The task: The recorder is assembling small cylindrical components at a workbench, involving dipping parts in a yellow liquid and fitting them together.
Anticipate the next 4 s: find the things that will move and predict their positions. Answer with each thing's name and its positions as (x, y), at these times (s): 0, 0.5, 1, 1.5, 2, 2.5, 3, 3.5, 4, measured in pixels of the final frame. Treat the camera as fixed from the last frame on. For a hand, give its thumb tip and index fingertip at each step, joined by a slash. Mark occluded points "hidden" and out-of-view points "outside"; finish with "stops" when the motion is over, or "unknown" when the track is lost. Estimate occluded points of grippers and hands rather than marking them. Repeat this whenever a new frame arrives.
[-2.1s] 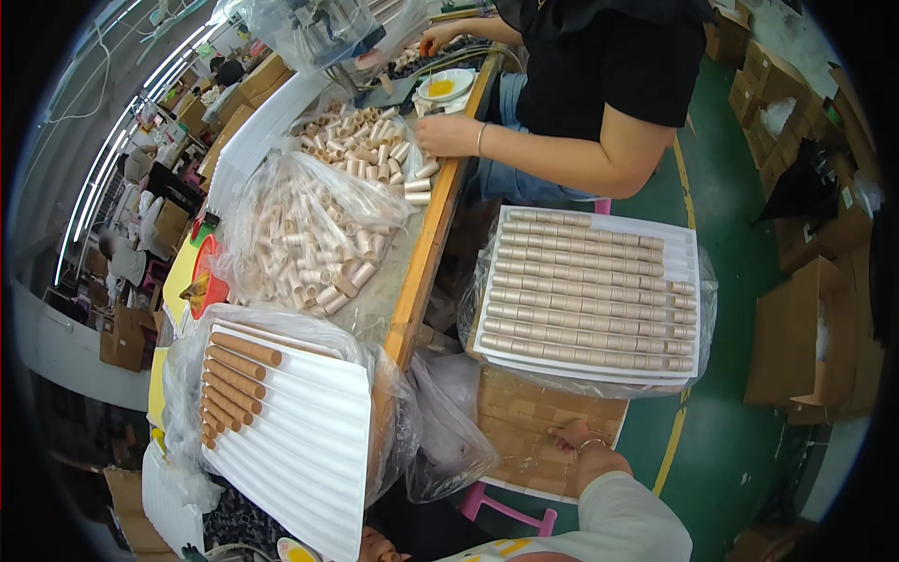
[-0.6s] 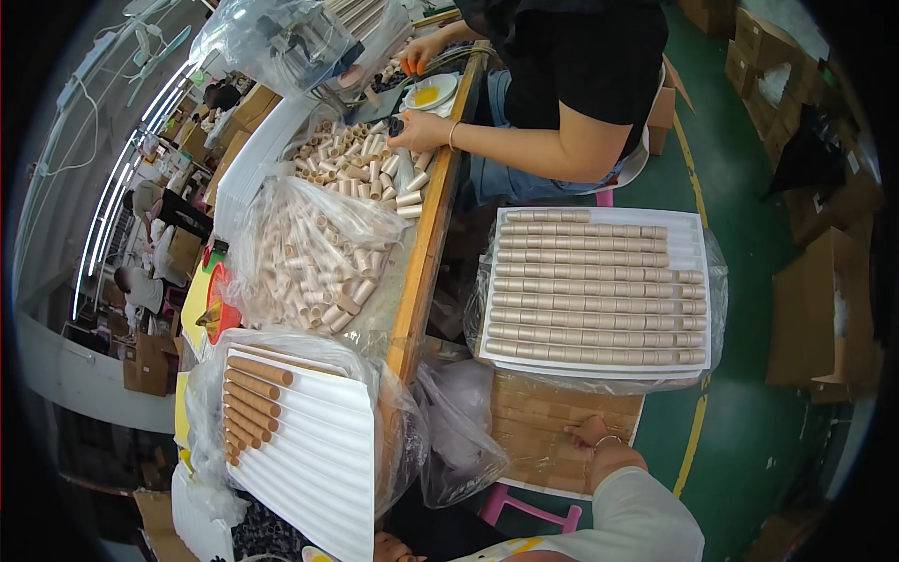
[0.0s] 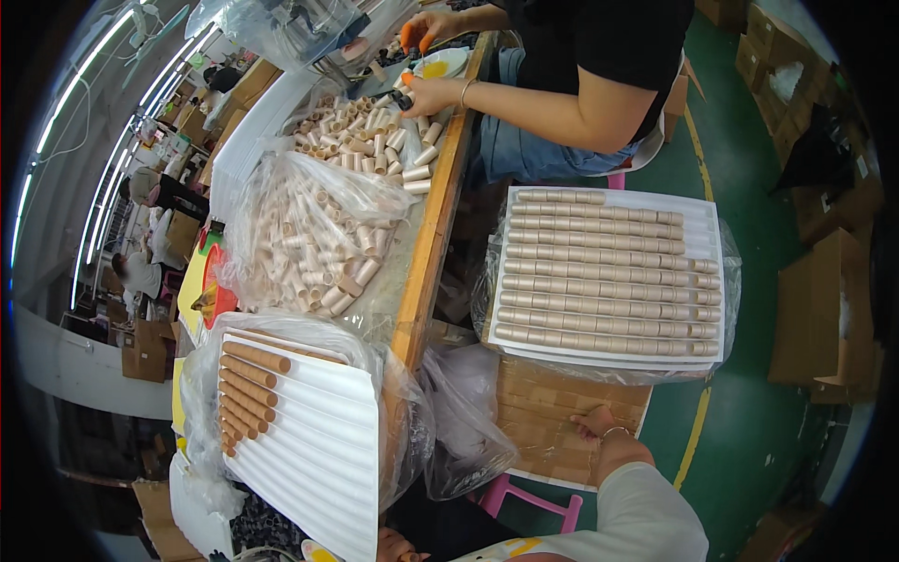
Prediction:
left hand: (427, 559)/(406, 559) (425, 556)/(406, 556) (423, 552)/(408, 554) (423, 551)/(406, 553) (424, 545)/(408, 547) (409, 544)/(403, 547) (413, 549)/(403, 550) (411, 543)/(402, 542) (398, 542)/(391, 540)

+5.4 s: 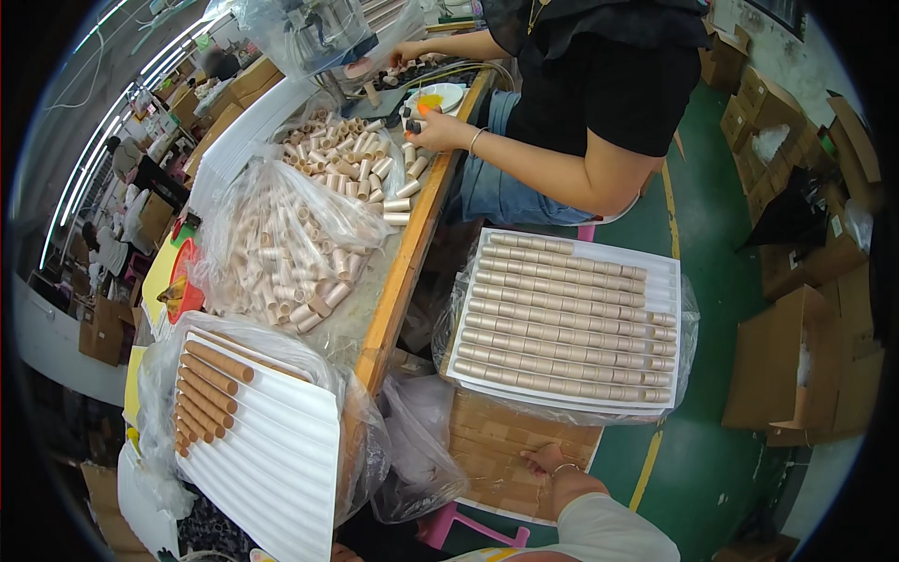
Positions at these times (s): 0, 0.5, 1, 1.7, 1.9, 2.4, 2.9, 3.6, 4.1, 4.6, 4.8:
left hand: outside (353, 555)/(348, 552) (356, 556)/(350, 553) outside outside outside outside stops

